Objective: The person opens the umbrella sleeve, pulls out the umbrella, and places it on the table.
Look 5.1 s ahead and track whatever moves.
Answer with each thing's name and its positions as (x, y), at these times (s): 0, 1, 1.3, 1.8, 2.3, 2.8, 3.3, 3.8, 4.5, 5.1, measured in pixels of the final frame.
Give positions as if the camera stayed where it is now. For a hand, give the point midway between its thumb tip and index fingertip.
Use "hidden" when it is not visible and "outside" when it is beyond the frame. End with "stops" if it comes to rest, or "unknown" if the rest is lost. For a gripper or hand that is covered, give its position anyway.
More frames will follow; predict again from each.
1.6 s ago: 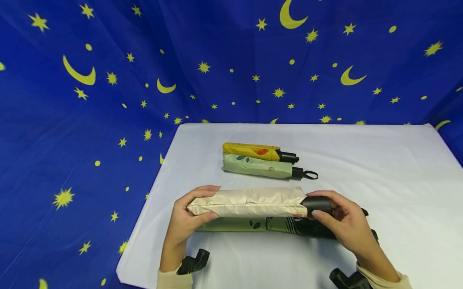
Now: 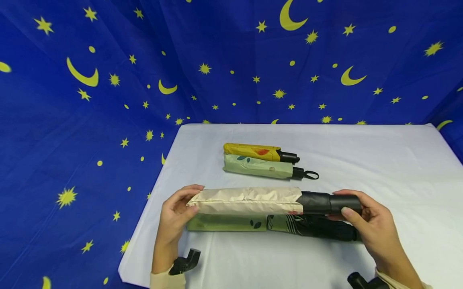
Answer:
cream umbrella sleeve: (246, 201) (247, 198) (245, 194) (246, 192) (244, 187) (237, 188) (232, 188) (227, 185) (226, 170) (237, 177)
black umbrella with yellow tip: (322, 203) (327, 201) (327, 198) (333, 196) (335, 191) (332, 193) (330, 191) (334, 189) (330, 184) (319, 185)
left hand: (197, 199) (200, 194) (196, 195) (191, 193) (186, 191) (184, 192) (182, 194) (177, 192) (184, 173) (199, 175)
right hand: (337, 199) (346, 199) (349, 199) (353, 199) (357, 199) (361, 199) (364, 200) (370, 198) (362, 191) (345, 193)

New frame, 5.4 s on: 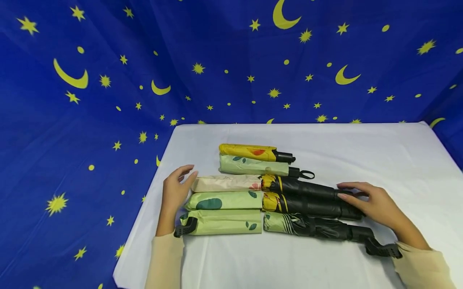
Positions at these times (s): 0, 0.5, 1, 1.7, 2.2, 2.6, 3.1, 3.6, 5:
light green leaf-print umbrella sleeve: (254, 166) (254, 167) (254, 166) (255, 168) (250, 190) (248, 195) (244, 198) (242, 198) (240, 196)
black umbrella with pink tip: (294, 172) (294, 172) (295, 170) (323, 167) (319, 190) (316, 196) (316, 199) (316, 200) (318, 197)
left hand: (194, 169) (221, 157) (225, 161) (209, 164) (206, 184) (205, 190) (203, 191) (201, 195) (190, 189)
right hand: (337, 191) (296, 172) (299, 171) (324, 164) (314, 186) (309, 193) (307, 196) (310, 199) (333, 194)

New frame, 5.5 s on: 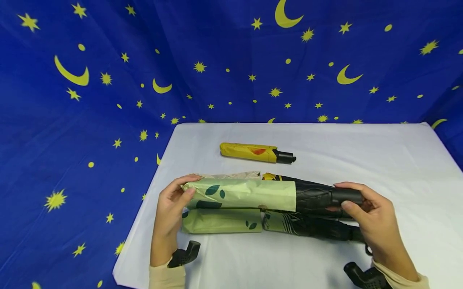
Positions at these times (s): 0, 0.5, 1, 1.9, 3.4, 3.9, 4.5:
light green leaf-print umbrella sleeve: (239, 194) (232, 193) (226, 193) (219, 190) (208, 185) (204, 164) (227, 167)
black umbrella with pink tip: (320, 196) (320, 194) (315, 194) (309, 183) (318, 189) (325, 175) (308, 172)
left hand: (193, 185) (184, 184) (182, 184) (175, 183) (163, 182) (169, 160) (197, 160)
right hand: (338, 193) (342, 192) (346, 191) (350, 190) (369, 189) (360, 169) (337, 173)

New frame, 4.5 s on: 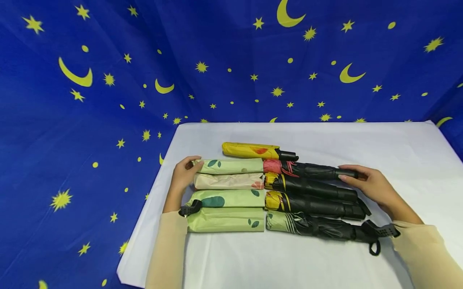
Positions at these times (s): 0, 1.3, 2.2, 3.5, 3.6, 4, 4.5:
black umbrella with pale green tip: (287, 156) (287, 152) (316, 155) (320, 156) (320, 155) stops
left hand: (200, 159) (230, 143) (224, 155) (216, 156) (214, 156) (210, 153) (204, 150)
right hand: (340, 172) (286, 154) (317, 156) (326, 153) (328, 152) (334, 150) (341, 149)

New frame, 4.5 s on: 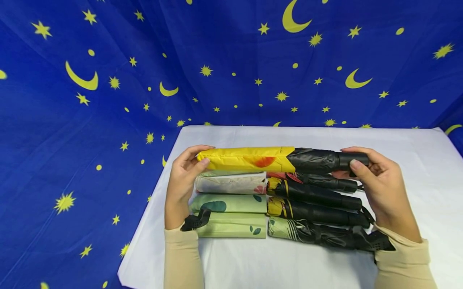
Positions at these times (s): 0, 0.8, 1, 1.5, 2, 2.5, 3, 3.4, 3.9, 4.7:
yellow umbrella sleeve: (246, 159) (243, 158) (242, 157) (238, 158) (235, 158) (230, 157) (228, 156) (224, 156) (223, 155) (218, 154)
black umbrella with pale green tip: (324, 161) (323, 160) (324, 160) (323, 159) (323, 159) (323, 158) (324, 157) (324, 157) (329, 155) (333, 155)
left hand: (207, 154) (203, 154) (201, 154) (199, 153) (195, 153) (191, 152) (188, 151) (184, 150) (183, 150) (180, 150)
right hand: (346, 156) (351, 155) (352, 155) (354, 155) (357, 154) (361, 153) (365, 153) (367, 152) (374, 151) (384, 151)

